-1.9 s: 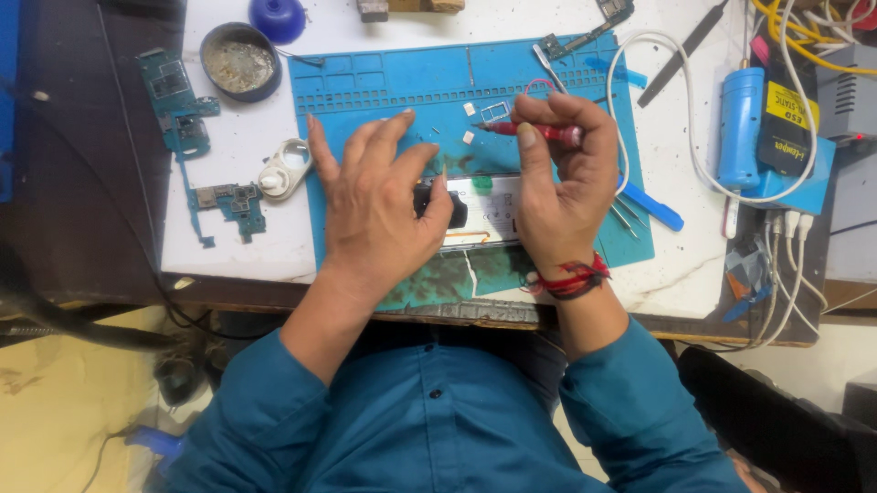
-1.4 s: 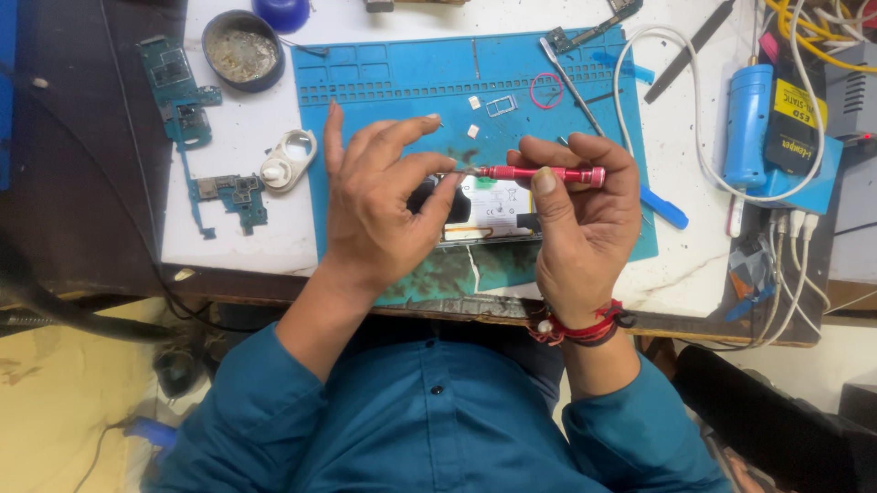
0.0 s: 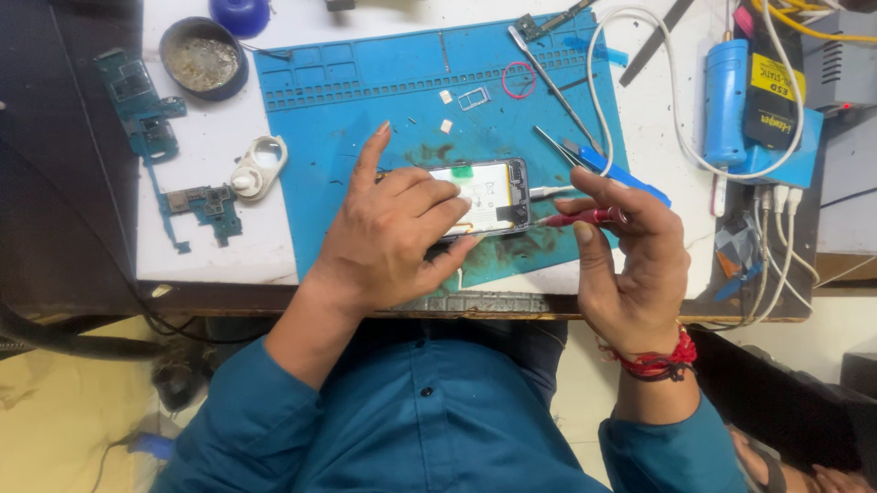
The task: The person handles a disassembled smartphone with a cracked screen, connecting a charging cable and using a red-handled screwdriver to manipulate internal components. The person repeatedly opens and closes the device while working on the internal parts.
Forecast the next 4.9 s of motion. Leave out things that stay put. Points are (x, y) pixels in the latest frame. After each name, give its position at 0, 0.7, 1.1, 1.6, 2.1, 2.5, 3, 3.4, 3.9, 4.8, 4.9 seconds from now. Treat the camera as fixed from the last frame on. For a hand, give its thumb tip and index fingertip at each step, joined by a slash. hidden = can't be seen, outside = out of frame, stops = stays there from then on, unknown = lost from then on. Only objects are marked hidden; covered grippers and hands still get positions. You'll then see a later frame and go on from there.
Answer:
red-handled screwdriver: (581, 218) (588, 219) (575, 221) (565, 219) (564, 218) (565, 221) (563, 216) (507, 118) (474, 132) (538, 173) (569, 177)
left hand: (470, 238)/(462, 208) (468, 236)/(464, 204) (468, 237)/(463, 208) (470, 239)/(462, 211) (470, 241)/(465, 211) (471, 246)/(477, 221) (452, 195)/(389, 105) (455, 202)/(380, 98) (440, 188)/(392, 116) (467, 227)/(455, 180) (473, 239)/(463, 175)
right hand: (579, 226)/(613, 184) (557, 224)/(587, 215) (555, 225)/(602, 230) (562, 222)/(600, 218) (548, 210)/(592, 209) (565, 226)/(613, 229) (557, 214)/(598, 221) (486, 126)/(500, 87) (462, 136)/(481, 97) (525, 187)/(566, 123) (560, 189)/(601, 140)

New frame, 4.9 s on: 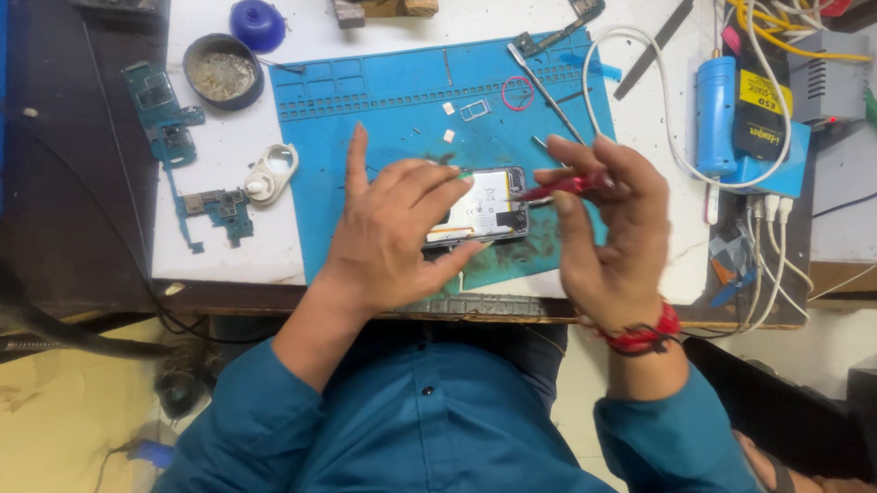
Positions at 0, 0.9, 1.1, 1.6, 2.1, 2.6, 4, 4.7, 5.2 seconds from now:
smartphone with cracked screen: (452, 207) (454, 208) (454, 208) (454, 210) (453, 208) (451, 209) (455, 193) (446, 225) (423, 246)
red-handled screwdriver: (565, 185) (567, 223) (562, 227) (569, 229) (563, 229) (554, 227) (627, 45) stops
white charging cable: (656, 52) (656, 52) (656, 52) (656, 52) (656, 52) (656, 52) (686, 80) (653, 158) (653, 158)
left hand: (474, 245)/(464, 183) (475, 249)/(471, 180) (476, 250)/(472, 181) (473, 250)/(471, 181) (480, 260)/(462, 151) (313, 221)/(369, 117) (449, 218)/(443, 136) (426, 197)/(432, 174) (303, 187)/(464, 228)
right hand: (557, 196)/(594, 150) (563, 232)/(584, 194) (549, 231)/(568, 204) (552, 233)/(589, 237) (543, 238)/(570, 233) (542, 233)/(580, 233) (495, 209)/(478, 177) (481, 265)/(471, 250) (460, 283)/(445, 266)

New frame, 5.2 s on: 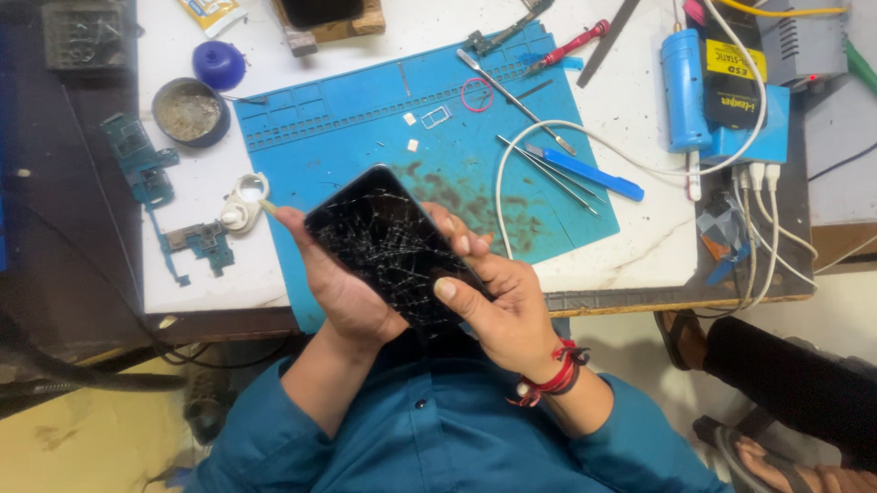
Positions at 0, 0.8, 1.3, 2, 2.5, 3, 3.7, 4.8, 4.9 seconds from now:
right hand: (442, 287)/(427, 272) (432, 289)/(422, 250) stops

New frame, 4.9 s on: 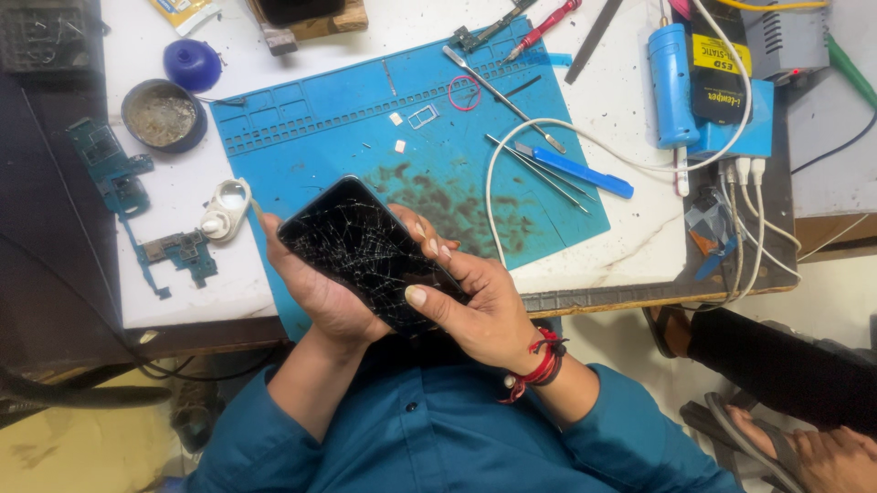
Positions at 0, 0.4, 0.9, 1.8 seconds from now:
right hand: (417, 297)/(407, 257) (416, 302)/(405, 264) (416, 306)/(405, 279) (416, 303)/(403, 277)

